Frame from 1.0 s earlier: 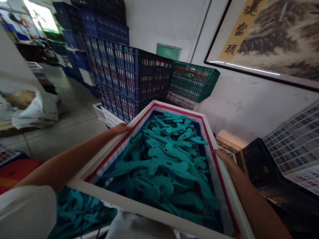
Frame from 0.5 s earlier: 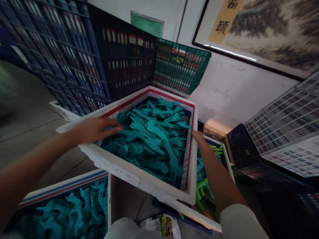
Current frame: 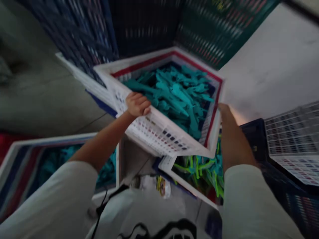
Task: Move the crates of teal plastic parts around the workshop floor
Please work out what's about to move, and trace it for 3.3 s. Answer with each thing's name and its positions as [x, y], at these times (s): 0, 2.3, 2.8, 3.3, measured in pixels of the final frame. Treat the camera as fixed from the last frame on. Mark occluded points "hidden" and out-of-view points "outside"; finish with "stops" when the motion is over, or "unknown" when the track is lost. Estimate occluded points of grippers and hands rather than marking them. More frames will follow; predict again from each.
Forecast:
white crate of teal plastic parts: [167, 103] [175, 106] stops

